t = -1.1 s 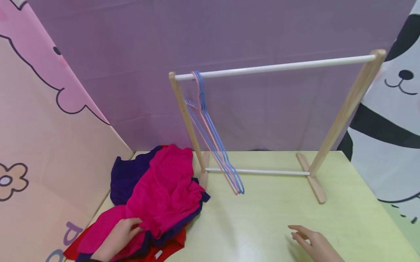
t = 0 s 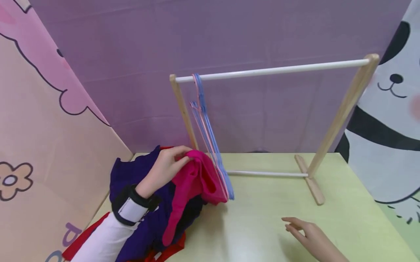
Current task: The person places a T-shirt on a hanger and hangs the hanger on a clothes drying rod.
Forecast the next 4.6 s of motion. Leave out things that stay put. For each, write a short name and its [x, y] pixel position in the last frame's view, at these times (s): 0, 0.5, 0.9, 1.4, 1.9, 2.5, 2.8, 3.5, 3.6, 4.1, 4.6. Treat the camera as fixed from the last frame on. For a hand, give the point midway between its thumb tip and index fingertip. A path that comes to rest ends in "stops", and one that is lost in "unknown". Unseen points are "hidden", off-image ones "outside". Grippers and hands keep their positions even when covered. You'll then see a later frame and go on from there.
magenta T-shirt: [196, 182] [221, 196] [228, 207] [234, 206] [241, 201] [262, 178] [276, 177] [250, 220] [249, 220] [250, 226] [245, 229]
left hand: [194, 157] [230, 166] [235, 179] [234, 197] [211, 189] [211, 160] [222, 160] [223, 190] [223, 193] [226, 198] [223, 202]
right hand: [283, 222] [256, 213] [254, 211] [256, 209] [292, 190] [326, 152] [335, 135] [292, 180] [290, 182] [247, 162] [221, 152]

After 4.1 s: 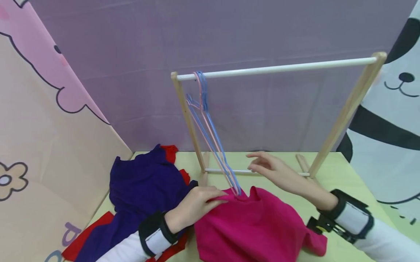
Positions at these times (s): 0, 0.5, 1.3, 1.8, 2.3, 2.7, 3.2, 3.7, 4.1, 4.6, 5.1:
magenta T-shirt: [253, 229] [248, 232] [247, 234] [246, 234] [244, 233] [244, 232] [243, 233] [244, 233] [244, 235] stops
blue wire hanger: [215, 132] [215, 132] [225, 126] [251, 117] [289, 146] [308, 172] [321, 195] [326, 195] [313, 195] [283, 200] [267, 200]
left hand: [227, 200] [225, 204] [222, 209] [219, 206] [218, 205] [219, 203] [217, 204] [219, 207] [219, 214] stops
right hand: [250, 163] [223, 153] [238, 136] [273, 128] [317, 154] [343, 177] [357, 192] [362, 191] [349, 189] [318, 197] [300, 197]

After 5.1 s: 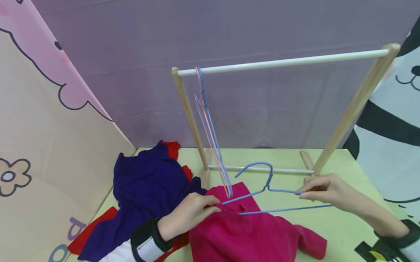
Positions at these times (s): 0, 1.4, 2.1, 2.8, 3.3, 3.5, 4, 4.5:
blue wire hanger: [268, 198] [239, 202] [236, 204] [223, 198] [215, 192] [213, 191] [210, 193] [221, 196]
left hand: [222, 210] [233, 205] [231, 204] [219, 201] [209, 196] [207, 195] [205, 197] [215, 199]
right hand: [302, 195] [275, 202] [255, 216] [268, 223] [291, 209] [298, 210] [306, 211] [287, 210]

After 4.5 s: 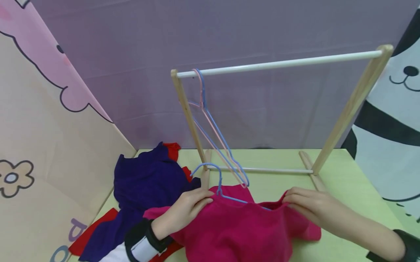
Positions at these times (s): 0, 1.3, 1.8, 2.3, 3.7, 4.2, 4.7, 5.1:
magenta T-shirt: [238, 231] [245, 235] [248, 234] [260, 236] [320, 196] [325, 179] [331, 160] [325, 166]
blue wire hanger: [220, 196] [234, 198] [245, 196] [265, 196] [332, 144] [336, 121] [341, 97] [332, 103]
left hand: [215, 199] [228, 200] [227, 200] [229, 202] [216, 206] [215, 207] stops
right hand: [285, 209] [273, 212] [287, 212] unknown

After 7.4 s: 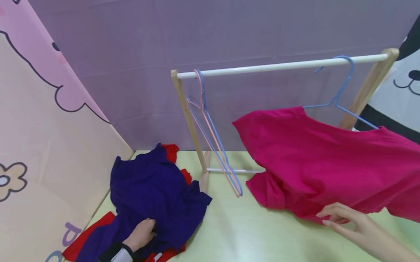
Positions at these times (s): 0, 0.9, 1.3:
dark purple T-shirt: [151, 204] [160, 195] [170, 182]
left hand: [155, 232] [151, 175] [161, 148]

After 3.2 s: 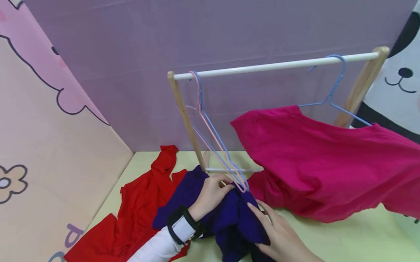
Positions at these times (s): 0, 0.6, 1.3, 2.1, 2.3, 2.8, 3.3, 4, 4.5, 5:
dark purple T-shirt: [226, 215] [230, 218] [233, 215] [236, 209] [237, 206] [235, 210] [233, 213] [233, 217] [230, 218] [229, 220]
left hand: [235, 184] [231, 193] [219, 209] [206, 193] [203, 189] [208, 192] [215, 194] [217, 201] stops
right hand: [254, 224] [256, 207] [269, 198] [286, 192] [288, 191] [284, 194] [261, 176] [223, 156] [213, 161] [223, 147]

